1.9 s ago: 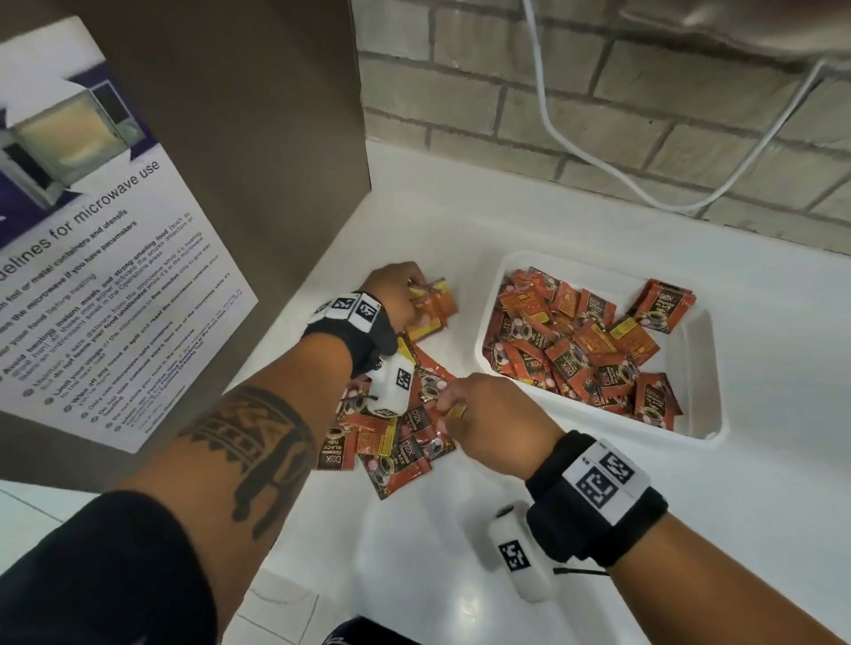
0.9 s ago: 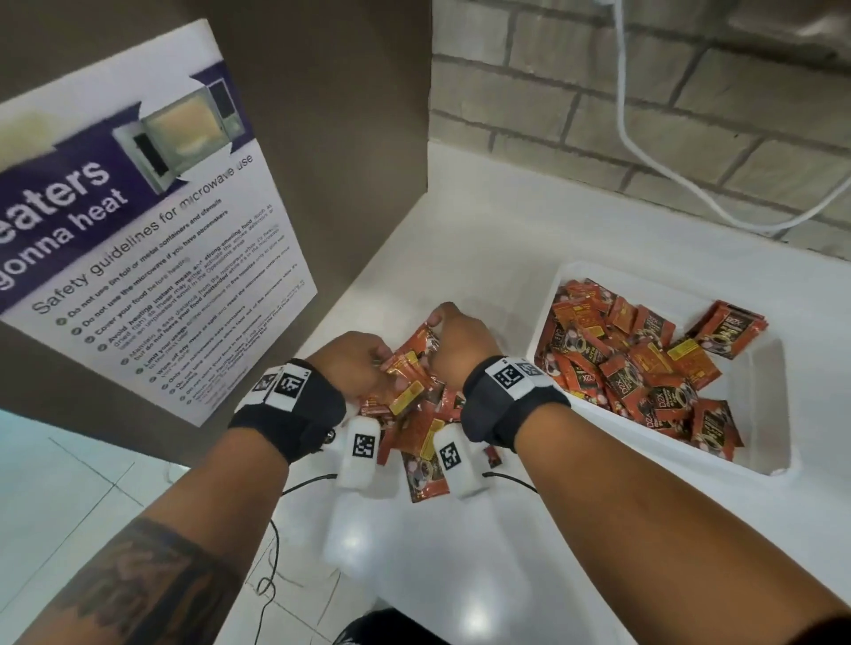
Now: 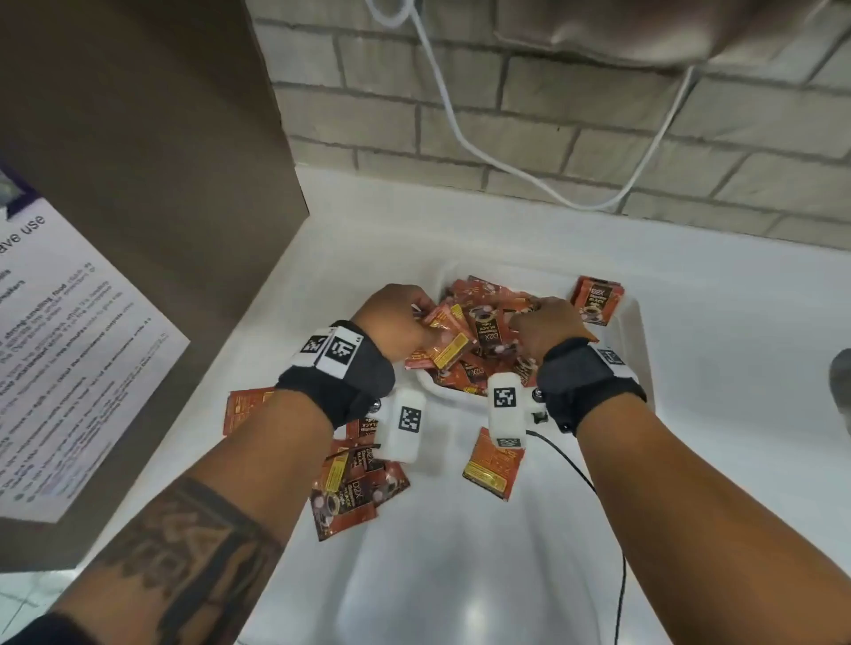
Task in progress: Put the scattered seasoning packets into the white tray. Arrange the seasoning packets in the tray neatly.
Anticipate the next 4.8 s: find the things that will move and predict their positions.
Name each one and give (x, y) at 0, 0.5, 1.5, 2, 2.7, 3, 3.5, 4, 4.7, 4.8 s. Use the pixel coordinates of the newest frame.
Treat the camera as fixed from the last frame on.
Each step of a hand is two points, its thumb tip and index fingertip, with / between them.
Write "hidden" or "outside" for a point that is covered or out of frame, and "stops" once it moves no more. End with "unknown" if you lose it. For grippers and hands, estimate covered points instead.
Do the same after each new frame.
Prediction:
handful of orange seasoning packets: (443, 340) (483, 346) hidden hidden hidden hidden hidden hidden hidden hidden
handful of orange seasoning packets: (503, 326) (524, 327) hidden hidden hidden hidden hidden hidden hidden hidden
orange packet with yellow label: (493, 463) (493, 463) (460, 472) (366, 465) (306, 443) (258, 497) (273, 489) (453, 432) (520, 373) (521, 382)
small bunch of orange seasoning packets: (356, 489) (356, 489) (381, 454) (344, 327) (287, 393) (286, 379) (286, 329) (438, 308) (470, 325) (469, 327)
left hand: (452, 339)/(435, 318) (480, 340)/(468, 319) (360, 459)/(376, 405) (316, 342)/(302, 323) (244, 426)/(229, 397) (245, 415)/(231, 385) (251, 349)/(237, 324) (433, 328)/(417, 317) (472, 342)/(448, 295) (471, 341)/(448, 302)
right hand: (513, 316)/(514, 314) (536, 323)/(529, 327) (467, 499)/(453, 450) (378, 470)/(376, 449) (317, 441)/(314, 420) (267, 502)/(261, 476) (284, 487)/(272, 431) (446, 436)/(447, 405) (515, 356)/(549, 334) (535, 340)/(580, 323)

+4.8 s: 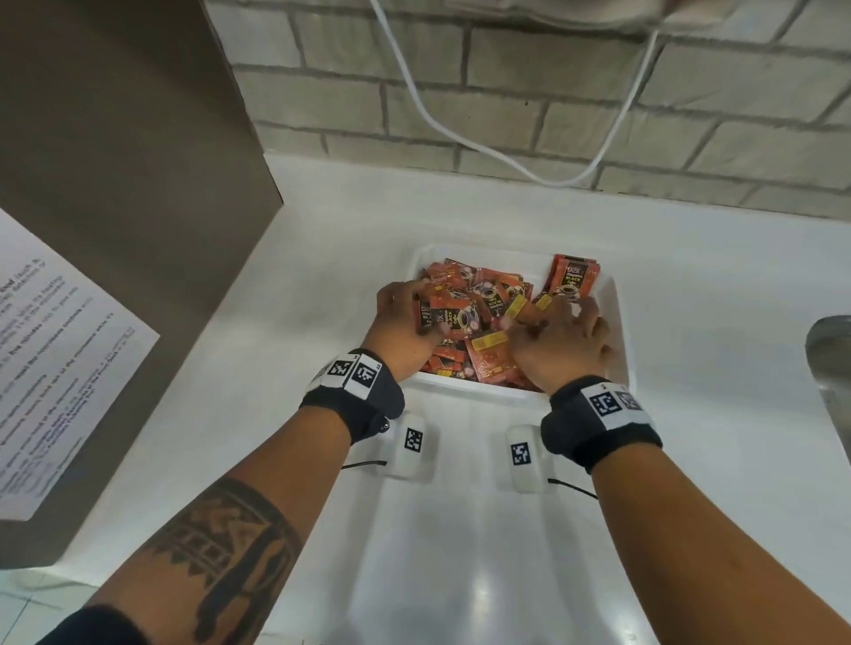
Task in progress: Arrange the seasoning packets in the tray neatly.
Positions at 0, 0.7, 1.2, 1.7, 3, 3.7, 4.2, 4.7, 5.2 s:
white plastic tray: (519, 323) (519, 323) (505, 326) (451, 347) (440, 345) stops
left hand: (445, 324)/(422, 286) (477, 352)/(432, 280) (451, 368)/(418, 287) (385, 396)/(357, 309) (386, 365)/(360, 300) (382, 358)/(361, 301) (382, 357)/(366, 304) (387, 360)/(373, 306) (397, 358)/(388, 310)
right hand: (509, 320)/(555, 302) (484, 315)/(538, 301) (429, 311)/(481, 293) (365, 338)/(426, 312) (397, 318)/(444, 305) (396, 319)/(420, 311) (372, 315)/(377, 313) (426, 339)/(432, 333) (475, 369)/(484, 360)

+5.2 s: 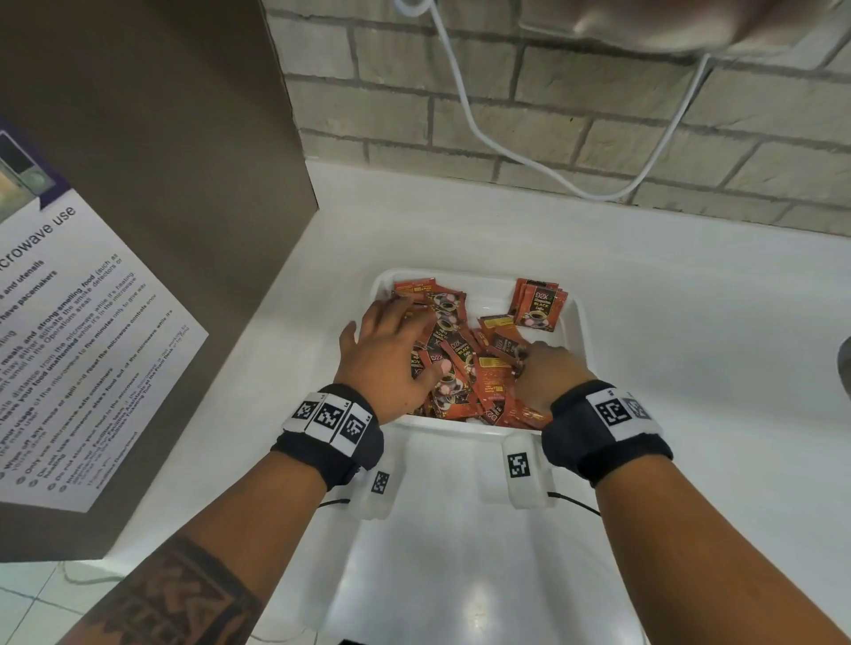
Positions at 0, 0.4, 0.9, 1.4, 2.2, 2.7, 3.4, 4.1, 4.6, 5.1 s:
stack of orange seasoning packets: hidden hidden hidden (514, 368) (534, 345) (567, 346) (564, 330) (510, 294) (496, 293) (507, 301)
left hand: (443, 363)/(433, 315) (508, 358)/(532, 318) (493, 388)/(505, 350) (498, 399)/(516, 340) (495, 395)/(498, 353) (501, 400)/(506, 345) (503, 329)/(510, 301) (501, 294)/(519, 275) (485, 297)/(494, 284) (493, 308)/(501, 291)
right hand: (517, 376)/(524, 368) (521, 381)/(530, 354) (524, 393)/(536, 348) (506, 394)/(518, 354) (535, 369)/(547, 350) (559, 341)/(568, 343) (555, 321)/(567, 327) (488, 298)/(489, 288) (501, 302)/(514, 297) (564, 291)/(584, 287)

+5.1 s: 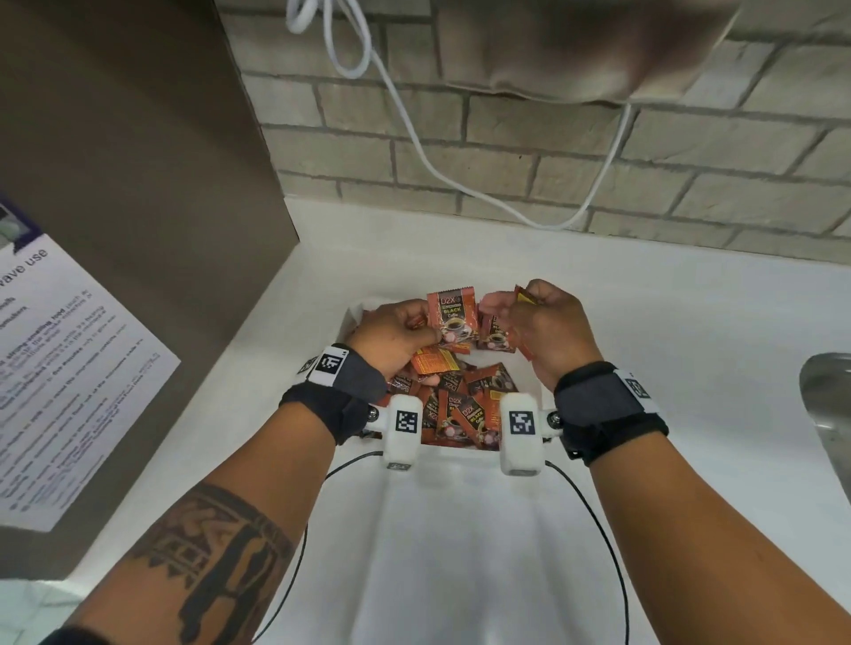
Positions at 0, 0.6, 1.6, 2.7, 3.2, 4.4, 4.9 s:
left hand: (445, 333)/(452, 317) (446, 336)/(452, 318) (443, 325)/(446, 321) (434, 319)/(436, 315) (440, 328)/(440, 313) (440, 311)/(440, 305) (461, 330)/(464, 327)
right hand: (509, 316)/(523, 312) (454, 329)/(477, 308) (466, 309)/(477, 312) (488, 320)/(488, 310) (474, 322)/(468, 284) (448, 334)/(474, 279) (464, 296)/(467, 274)

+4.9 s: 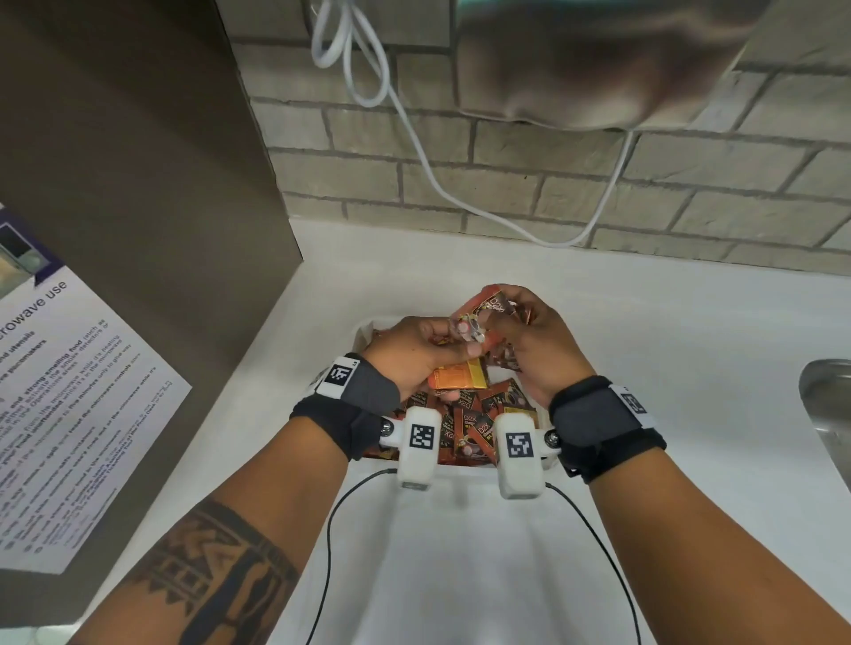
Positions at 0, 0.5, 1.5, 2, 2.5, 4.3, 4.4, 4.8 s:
stack of orange seasoning packets: (476, 335) (457, 353) (471, 326) (470, 353) (472, 335) (504, 365) (506, 365) (519, 327)
left hand: (480, 349)/(482, 346) (467, 321)/(455, 319) (453, 314)/(451, 317) (446, 325)/(463, 324) (466, 302)/(477, 284) (512, 399)/(551, 318) (511, 390)/(547, 321) (529, 370)/(553, 273)
right hand: (482, 316)/(484, 294) (455, 333)/(466, 316) (508, 314)/(497, 294) (480, 367)/(465, 330) (453, 356)/(452, 323) unknown

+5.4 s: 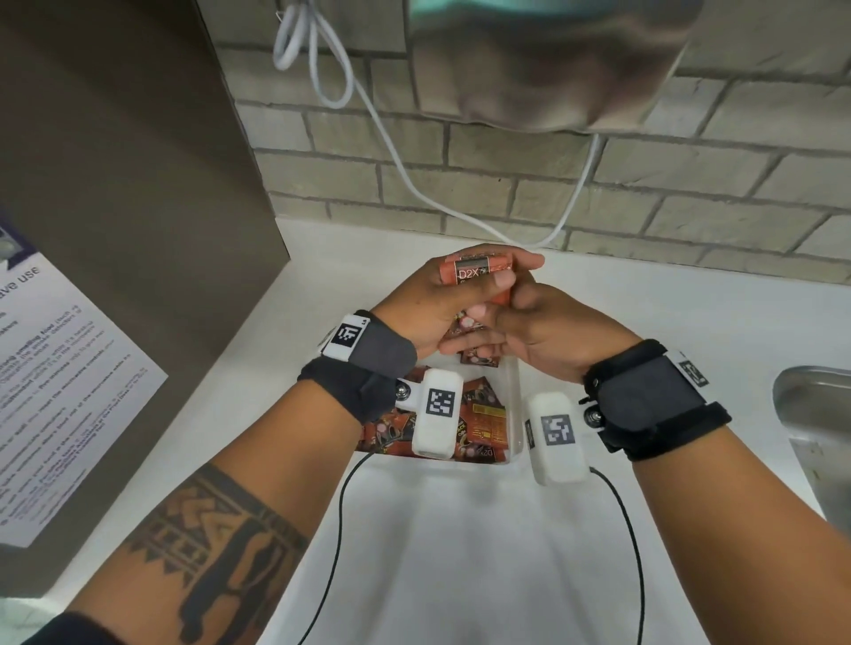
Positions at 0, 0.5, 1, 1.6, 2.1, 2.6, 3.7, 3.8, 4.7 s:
stack of orange seasoning packets: (475, 282) (445, 296) (463, 301) (478, 350) (480, 344) stops
left hand: (501, 277)/(521, 270) (477, 325)/(479, 296) (486, 318)/(485, 297) (483, 378)/(465, 387) (496, 371)/(472, 380) (480, 371)/(477, 374) (487, 380)/(464, 389) (488, 377)/(466, 387) (484, 361)/(481, 362)
right hand: (463, 306)/(454, 289) (462, 294)/(458, 273) (488, 293)/(486, 281) (500, 335)/(486, 343) (499, 339)/(493, 321) (490, 322)/(494, 307) (500, 336)/(492, 341) (499, 334)/(494, 334) (478, 326)/(488, 321)

